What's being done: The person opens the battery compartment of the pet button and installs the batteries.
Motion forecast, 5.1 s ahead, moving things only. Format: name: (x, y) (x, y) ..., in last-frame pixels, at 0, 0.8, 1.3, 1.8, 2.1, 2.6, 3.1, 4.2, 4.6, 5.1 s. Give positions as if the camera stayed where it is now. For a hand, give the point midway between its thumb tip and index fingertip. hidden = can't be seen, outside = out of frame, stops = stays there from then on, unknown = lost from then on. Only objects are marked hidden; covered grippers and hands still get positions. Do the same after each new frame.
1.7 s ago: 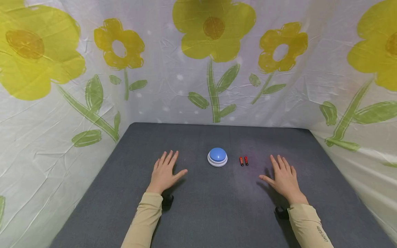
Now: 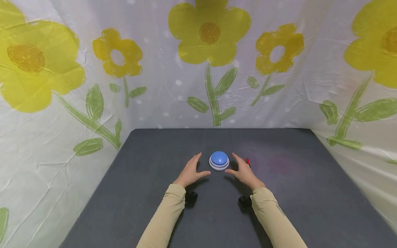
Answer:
left hand: (202, 162) (209, 161) (210, 162) (209, 161) (207, 160) (207, 161) (208, 164) stops
right hand: (225, 162) (221, 161) (220, 161) (219, 160) (218, 158) (220, 156) (220, 157) (217, 168) (216, 168) (213, 172)

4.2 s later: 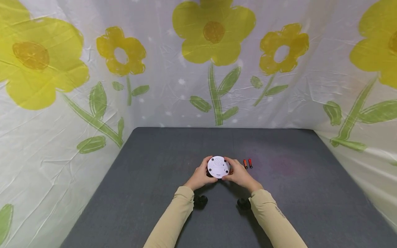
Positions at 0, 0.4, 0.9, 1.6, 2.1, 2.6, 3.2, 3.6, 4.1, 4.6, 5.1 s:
white battery cover: (217, 171) (217, 170) (215, 170) (214, 169) (215, 168) (216, 168) (233, 164) (265, 162) (282, 164) stops
right hand: (219, 168) (218, 168) (215, 171) (217, 173) (214, 169) (215, 171) (229, 166) (262, 163) (278, 166) (275, 165) (250, 161)

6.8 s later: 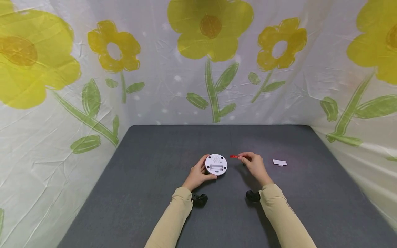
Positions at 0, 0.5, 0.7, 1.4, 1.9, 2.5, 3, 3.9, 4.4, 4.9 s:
red and black battery: (236, 157) (219, 165) (217, 167) stops
right hand: (235, 157) (220, 164) (217, 165) (220, 163) (218, 163) (218, 163) (218, 164) (232, 156) (238, 161) (239, 163)

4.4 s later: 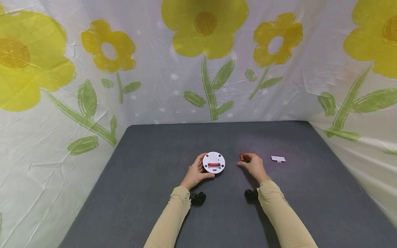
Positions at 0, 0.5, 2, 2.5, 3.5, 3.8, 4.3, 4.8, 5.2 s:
orange-red and black battery: (241, 157) (242, 158) (228, 156) (218, 161) (211, 166) stops
right hand: (237, 159) (237, 160) (222, 155) (212, 161) (207, 167) (211, 163) stops

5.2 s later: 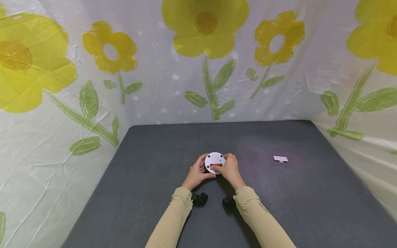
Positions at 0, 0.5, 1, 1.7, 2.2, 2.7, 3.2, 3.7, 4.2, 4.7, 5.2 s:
white battery cover: (280, 158) (280, 158) (280, 158) (280, 158) (280, 158) (280, 159) (280, 159) (279, 159) (280, 160) (267, 157) (250, 158)
right hand: (214, 161) (216, 160) (234, 157) (265, 154) (272, 154) (274, 157) (276, 158) (276, 161) (276, 162) (263, 158) (246, 160)

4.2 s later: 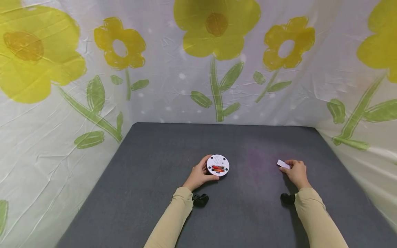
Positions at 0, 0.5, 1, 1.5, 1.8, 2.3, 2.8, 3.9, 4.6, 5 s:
white battery cover: (283, 165) (271, 161) (254, 162) (241, 164) (235, 164) (225, 168) (219, 170) stops
right hand: (279, 166) (267, 162) (249, 163) (236, 165) (230, 166) (221, 169) (215, 171) stops

